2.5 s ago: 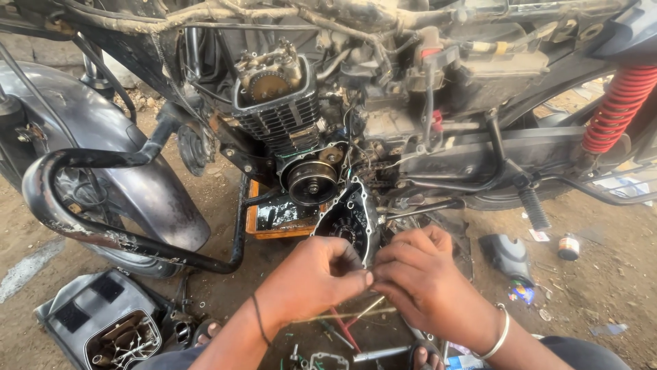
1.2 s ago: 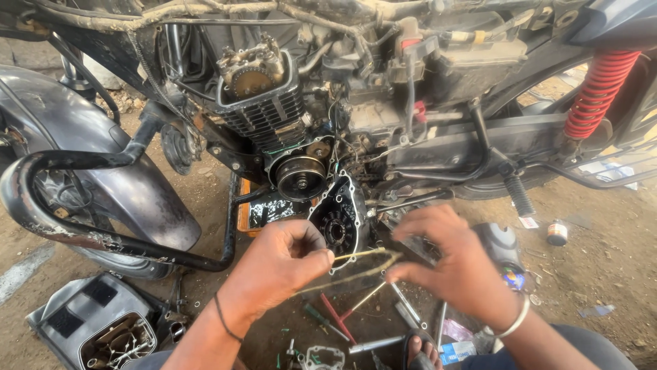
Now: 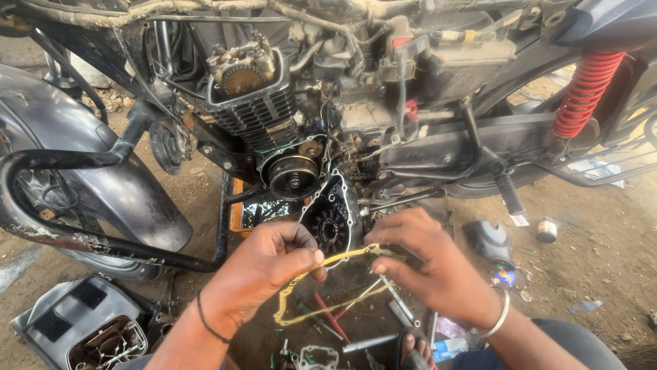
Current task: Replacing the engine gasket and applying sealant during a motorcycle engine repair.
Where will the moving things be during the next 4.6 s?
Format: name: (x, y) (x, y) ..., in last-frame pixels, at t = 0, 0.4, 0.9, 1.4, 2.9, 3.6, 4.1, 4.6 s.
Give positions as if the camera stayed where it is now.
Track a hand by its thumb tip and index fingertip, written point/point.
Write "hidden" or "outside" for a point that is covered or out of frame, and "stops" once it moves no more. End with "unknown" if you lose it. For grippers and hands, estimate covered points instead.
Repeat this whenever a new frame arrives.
yellow and green engine gasket: (334, 284) (350, 290) (348, 294) (348, 290) (348, 298) (352, 291) stops
left hand: (318, 256)/(316, 261) (329, 273)/(325, 265) (339, 282)/(338, 275) (336, 281)/(336, 278) (350, 286)/(351, 289) (347, 278)/(347, 279) (342, 279)/(344, 280) (326, 271)/(328, 272)
right hand: (376, 265)/(372, 241) (371, 279)/(370, 270) (375, 281)/(378, 272) (397, 279)/(397, 266) (388, 283)/(388, 271) (394, 289)/(393, 254) (389, 285)/(391, 272) (413, 270)/(415, 256)

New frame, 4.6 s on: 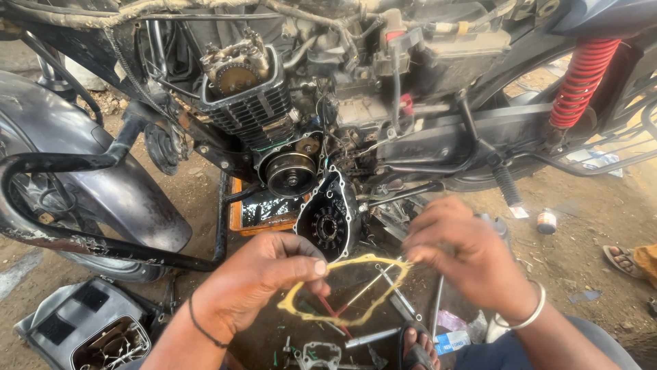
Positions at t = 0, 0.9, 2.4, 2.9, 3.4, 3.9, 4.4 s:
yellow and green engine gasket: (345, 288) (346, 279) (349, 263) (346, 274) (340, 287) stops
left hand: (321, 269)/(324, 271) (320, 266)/(322, 270) (304, 249)/(310, 256) (319, 261)/(322, 264) (324, 274)/(327, 276) (324, 272)/(327, 274) (311, 272)/(315, 276)
right hand: (408, 266)/(409, 252) (401, 268)/(404, 240) (414, 227)/(405, 224) (378, 268)/(376, 229) (384, 265)/(386, 255) (375, 274)/(378, 250) (398, 258)/(399, 249)

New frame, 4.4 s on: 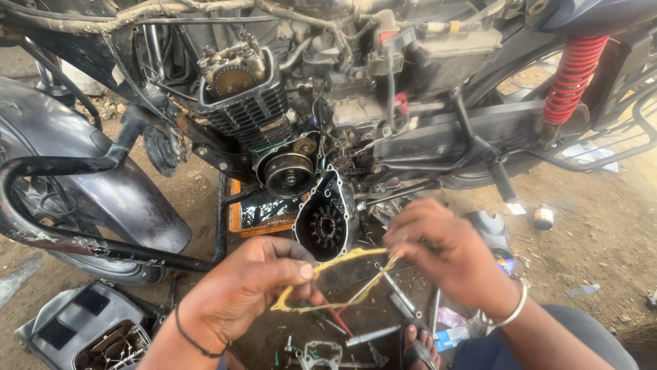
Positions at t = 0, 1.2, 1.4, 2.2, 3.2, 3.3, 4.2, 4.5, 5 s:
yellow and green engine gasket: (336, 279) (335, 298) (338, 297) (333, 298) (342, 304) (342, 305) (349, 296) (345, 288) (346, 299)
left hand: (307, 269)/(313, 273) (337, 287)/(337, 284) (334, 285)/(334, 283) (324, 276)/(324, 276) (361, 283)/(348, 280) (358, 283)/(347, 283) (340, 282)/(330, 285) (329, 271)/(321, 273) (344, 278)/(334, 280)
right hand: (395, 255)/(395, 246) (373, 288)/(374, 274) (377, 287)/(380, 273) (373, 288)/(376, 273) (370, 292)/(367, 275) (368, 293)/(366, 277) (386, 287)/(383, 278) (398, 262)/(404, 252) (365, 286)/(363, 271)

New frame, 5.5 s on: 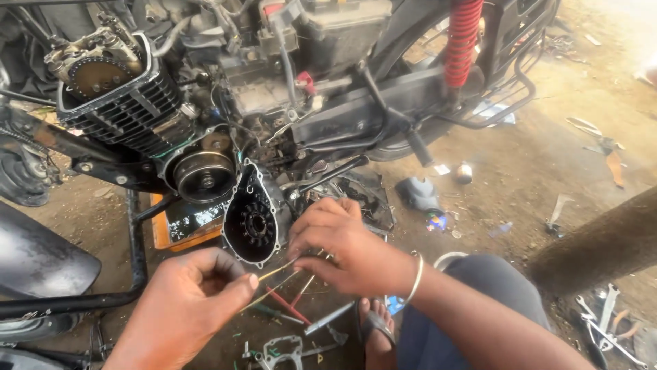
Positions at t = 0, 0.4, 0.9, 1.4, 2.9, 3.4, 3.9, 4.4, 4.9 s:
yellow and green engine gasket: (272, 285) (277, 284) (270, 294) (279, 288) (275, 275) (277, 274) (271, 268) (258, 271) (255, 261)
left hand: (255, 279)/(244, 286) (254, 280)/(249, 284) (260, 280)/(251, 288) (252, 275)/(246, 281) (248, 277)/(242, 282) (237, 271)/(234, 279) (222, 271)/(222, 274) (213, 269)/(212, 271) (202, 270)/(204, 272)
right hand: (299, 273)/(296, 262) (319, 251)/(329, 225) (299, 279)/(299, 264) (325, 258)/(320, 251) (323, 247)/(315, 239) (339, 231)/(330, 226) (349, 198)/(352, 200) (326, 221)/(325, 215) (342, 186)/(345, 195)

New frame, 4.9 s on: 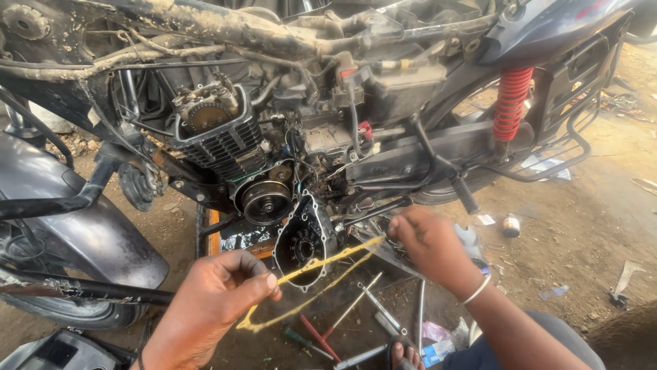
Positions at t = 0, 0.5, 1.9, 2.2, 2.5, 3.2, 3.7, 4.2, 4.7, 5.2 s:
yellow and green engine gasket: (311, 281) (309, 290) (306, 286) (287, 280) (268, 278) (210, 268) (207, 261) (204, 259) (206, 259) (219, 259)
black engine stator cover: (304, 243) (304, 243) (304, 243) (304, 243) (304, 243) (304, 244) (303, 251) (382, 226) (381, 210) (372, 211)
left hand: (270, 281)/(269, 283) (270, 283)/(269, 284) (259, 283)/(257, 282) (237, 281)/(223, 270) (210, 276)/(202, 271) (178, 263)/(171, 261) (175, 255)/(170, 253) (167, 254)/(164, 251) (166, 258)/(163, 258) (181, 254)/(176, 249)
right hand: (394, 223)/(395, 232) (376, 254)/(369, 230) (367, 256)/(360, 232) (351, 247)/(352, 238) (336, 255)/(331, 215) (301, 239)/(336, 202) (311, 232)/(329, 207) (370, 204)/(374, 178) (375, 193)/(373, 173) (355, 194)/(368, 176)

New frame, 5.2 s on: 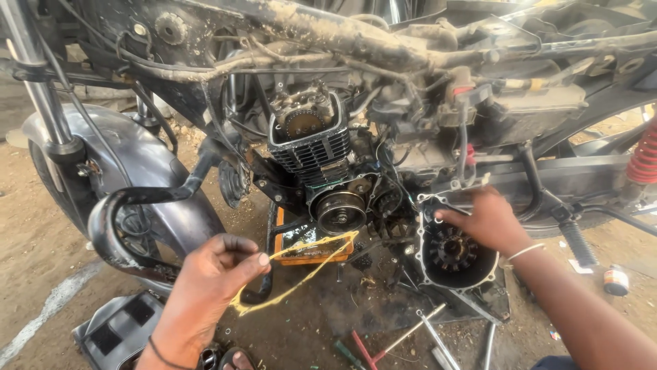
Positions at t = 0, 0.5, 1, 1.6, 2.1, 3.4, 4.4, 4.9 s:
yellow and green engine gasket: (294, 269) (319, 263) (335, 233) (341, 218) (341, 224) (344, 250) (389, 261) (349, 226)
left hand: (260, 259)/(255, 251) (285, 246)/(281, 238) (295, 216)/(292, 220) (311, 215)/(304, 213) (303, 213)/(294, 209) (300, 221)/(301, 213) (324, 261)/(299, 254) (316, 278)/(314, 247)
right hand: (438, 220)/(454, 201) (371, 240)/(374, 225) (378, 208)/(383, 207) (370, 194)/(380, 193) (371, 199)/(382, 194) (405, 229)/(372, 210) (401, 219)/(385, 195) (372, 202)/(368, 178)

